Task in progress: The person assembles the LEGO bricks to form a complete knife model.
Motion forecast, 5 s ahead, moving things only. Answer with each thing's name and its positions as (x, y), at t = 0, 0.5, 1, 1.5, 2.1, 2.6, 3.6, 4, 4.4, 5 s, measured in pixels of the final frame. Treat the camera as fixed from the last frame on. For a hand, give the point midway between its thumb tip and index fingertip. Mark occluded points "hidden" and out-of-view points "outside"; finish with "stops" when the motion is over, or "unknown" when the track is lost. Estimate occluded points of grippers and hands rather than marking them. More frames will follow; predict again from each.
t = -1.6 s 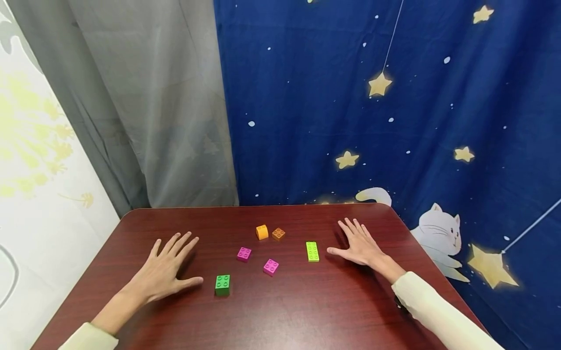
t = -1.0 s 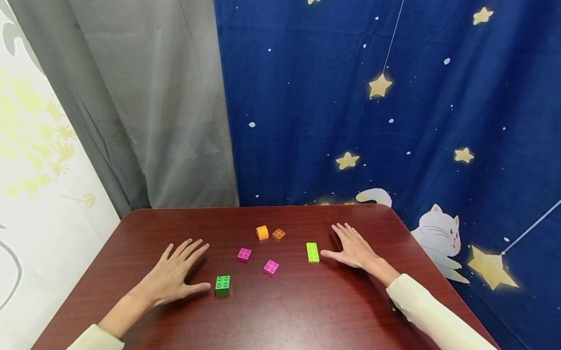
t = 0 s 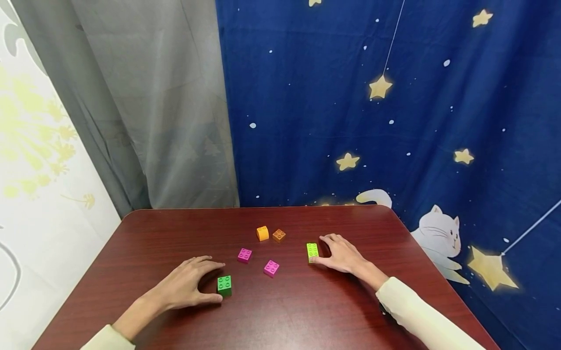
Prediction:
dark green square brick: (224, 285) (224, 285) (225, 282) (229, 279) (234, 277) stops
long lime green brick: (313, 252) (313, 252) (311, 248) (311, 248) (311, 247) (304, 244) (277, 250) (265, 254) (252, 261) (238, 270)
left hand: (218, 284) (221, 288) (221, 287) (224, 283) stops
right hand: (311, 249) (307, 253) (309, 252) (306, 251) (305, 250) (298, 247) (272, 252) (260, 257) (246, 263) (232, 273)

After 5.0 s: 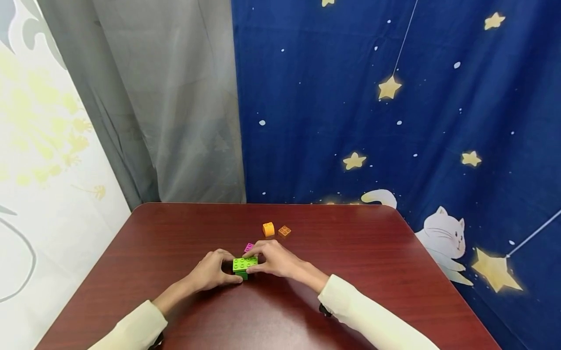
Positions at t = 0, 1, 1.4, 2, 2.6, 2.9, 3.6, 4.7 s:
right hand: (239, 266) (235, 269) (235, 270) (236, 269) (239, 268) (250, 264) (270, 263) (266, 258)

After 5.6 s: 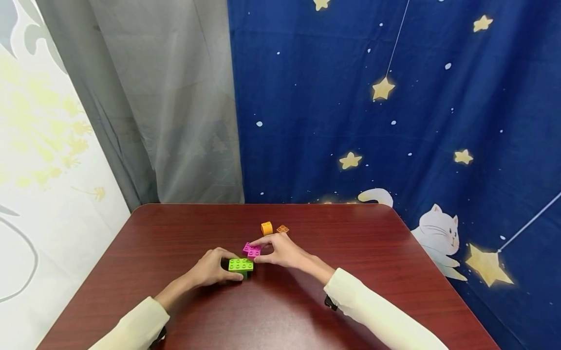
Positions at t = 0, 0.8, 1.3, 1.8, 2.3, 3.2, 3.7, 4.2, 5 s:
magenta square brick: (254, 252) (241, 260) (241, 260) (241, 260) (241, 259) (241, 260) (241, 261) (241, 260) (245, 256)
magenta square brick: (248, 247) (248, 247) (248, 247) (248, 247) (248, 247) (248, 247) (248, 247) (249, 247) (265, 237)
right hand: (246, 254) (233, 261) (232, 263) (233, 263) (235, 259) (241, 257) (248, 247) (244, 249) (259, 239)

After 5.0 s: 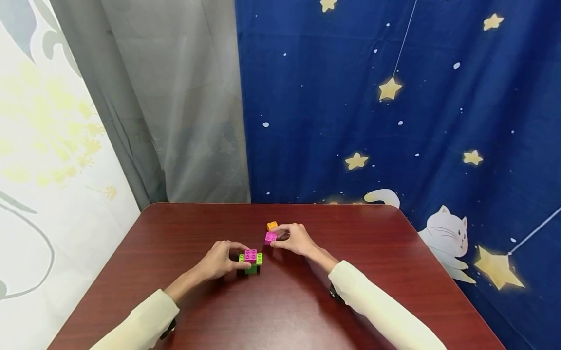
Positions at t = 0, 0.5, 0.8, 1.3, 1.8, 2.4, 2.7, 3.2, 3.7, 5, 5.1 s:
magenta square brick: (271, 237) (272, 236) (264, 238) (255, 245) stops
right hand: (265, 239) (266, 238) (259, 241) (248, 247) (246, 249) (244, 250) (243, 251) (244, 251) (244, 250) (269, 239) (274, 235)

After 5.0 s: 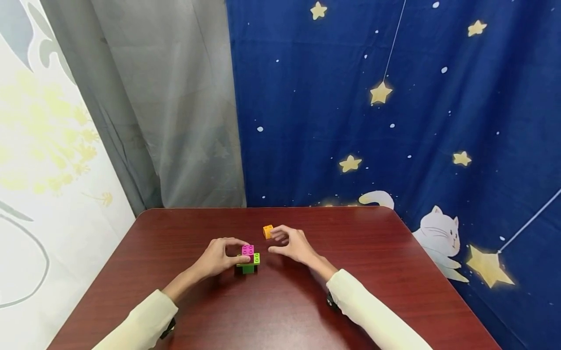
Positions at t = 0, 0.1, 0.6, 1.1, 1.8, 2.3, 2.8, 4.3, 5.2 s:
brownish orange square brick: (284, 232) (284, 232) (284, 232) (284, 233) (285, 235) (285, 239) (280, 236) (253, 241) (248, 247)
right hand: (265, 242) (270, 238) (280, 232) (278, 234) (279, 238) (280, 241) (274, 238) (247, 244) (240, 249)

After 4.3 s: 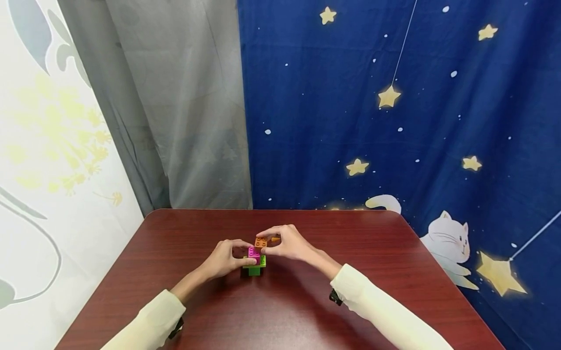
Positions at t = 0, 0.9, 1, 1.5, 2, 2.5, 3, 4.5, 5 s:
right hand: (254, 245) (246, 250) (246, 250) (245, 251) (246, 248) (247, 247) (249, 250) (269, 234) (270, 234)

